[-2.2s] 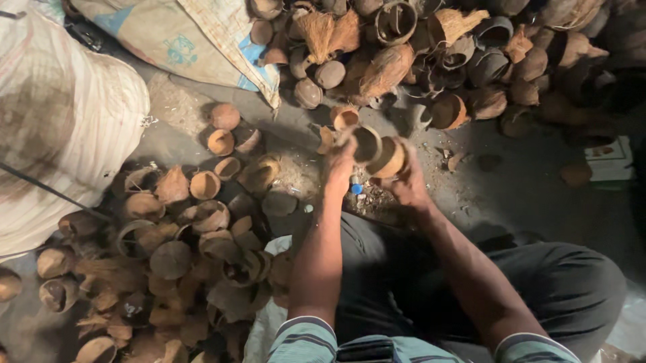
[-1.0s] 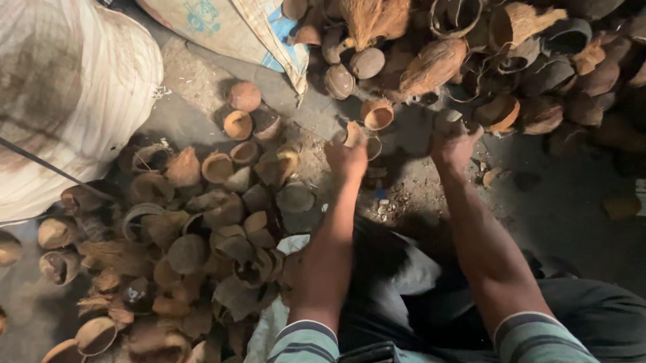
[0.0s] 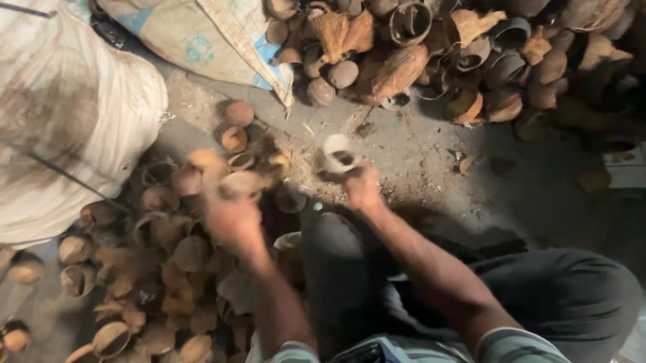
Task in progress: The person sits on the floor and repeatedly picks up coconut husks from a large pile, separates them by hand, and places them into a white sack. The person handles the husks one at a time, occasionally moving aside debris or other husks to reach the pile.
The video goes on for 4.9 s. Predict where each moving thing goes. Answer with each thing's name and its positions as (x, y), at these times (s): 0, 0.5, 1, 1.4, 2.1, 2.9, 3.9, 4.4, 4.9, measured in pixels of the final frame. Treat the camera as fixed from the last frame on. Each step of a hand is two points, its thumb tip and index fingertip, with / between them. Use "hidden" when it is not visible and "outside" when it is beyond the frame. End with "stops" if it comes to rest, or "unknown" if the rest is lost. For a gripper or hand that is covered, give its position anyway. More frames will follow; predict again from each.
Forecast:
pale grey pointed coconut shell: (338, 154) (305, 177) hidden hidden hidden hidden hidden hidden hidden
large oblong coconut husk: (400, 71) (400, 71) (400, 71) (426, 64) outside hidden hidden hidden hidden
orange-rimmed conical coconut shell: (464, 106) (464, 106) (464, 106) (464, 106) (464, 106) (458, 104) (433, 133) stops
brown hairy coconut shell: (504, 104) (504, 104) (504, 104) (504, 104) (504, 104) (517, 108) (488, 105) (587, 148) hidden
left hand: (238, 187)/(217, 185) (276, 185)/(279, 173) (289, 199)/(287, 175) (394, 146)/(397, 146) (399, 147)/(398, 144) (414, 152)/(411, 150) (420, 158)/(414, 156) (409, 149)/(409, 148) (398, 164)/(396, 163)
right hand: (340, 176)/(338, 167) (309, 192)/(302, 177) (371, 103)/(393, 87) (436, 80)/(438, 73) outside (518, 118)/(524, 102) (476, 117)/(496, 99) (602, 154)/(604, 133) outside

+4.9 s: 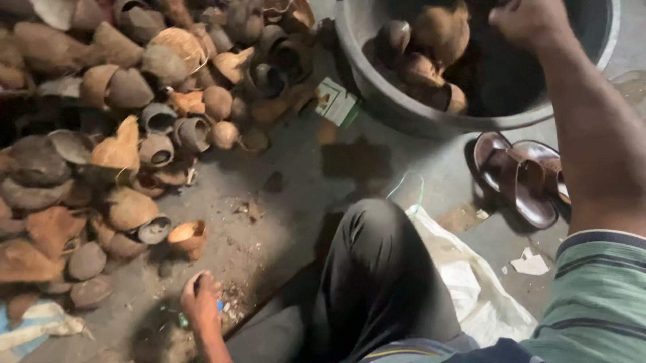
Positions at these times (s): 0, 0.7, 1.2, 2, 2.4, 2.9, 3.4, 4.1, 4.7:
orange-rimmed conical coconut shell: (188, 239) (188, 239) (188, 239) (200, 234) outside hidden hidden hidden hidden
pear-shaped fibrous coconut shell: (131, 209) (131, 209) (131, 209) (131, 209) (131, 209) (163, 186) (226, 155) (264, 133) (264, 133)
fan-shaped orange coconut husk: (25, 262) (25, 262) (25, 262) (25, 262) (25, 262) (25, 262) (25, 262) (45, 247) (233, 251)
coconut shell with pointed tuft: (118, 150) (118, 150) (118, 150) (118, 150) (118, 150) (118, 150) (255, 170) (282, 143) (282, 143)
left hand: (206, 273)/(207, 270) (229, 254)/(223, 253) (209, 256)/(217, 245) (180, 280)/(188, 272) (195, 280)/(200, 272) (191, 278)/(198, 270) (180, 287)/(183, 278) (176, 290)/(177, 286) (197, 257)/(195, 264)
right hand: (503, 15)/(494, 3) (485, 8)/(480, 2) (213, 226)/(210, 219) (196, 233)/(203, 227) (121, 341)/(117, 334) (108, 283)/(94, 242) (196, 240)/(177, 226) (93, 268)/(72, 273) (199, 232)/(163, 235)

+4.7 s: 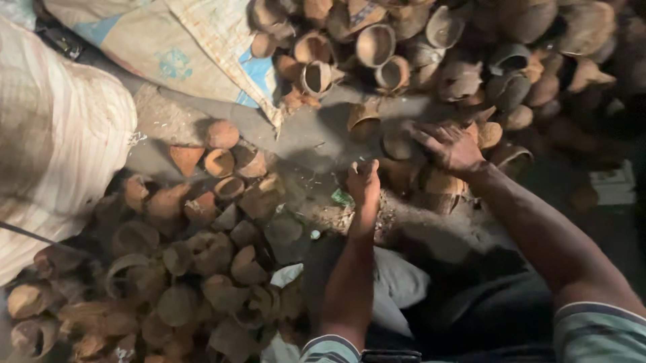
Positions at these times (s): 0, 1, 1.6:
dark shell piece with yellow edge: (400, 144) (425, 148) (432, 174)
left hand: (374, 163)/(359, 163) (434, 180)/(409, 158) (413, 171)/(414, 162)
right hand: (427, 155)/(414, 131) (435, 161)/(427, 139) (458, 175)/(474, 129)

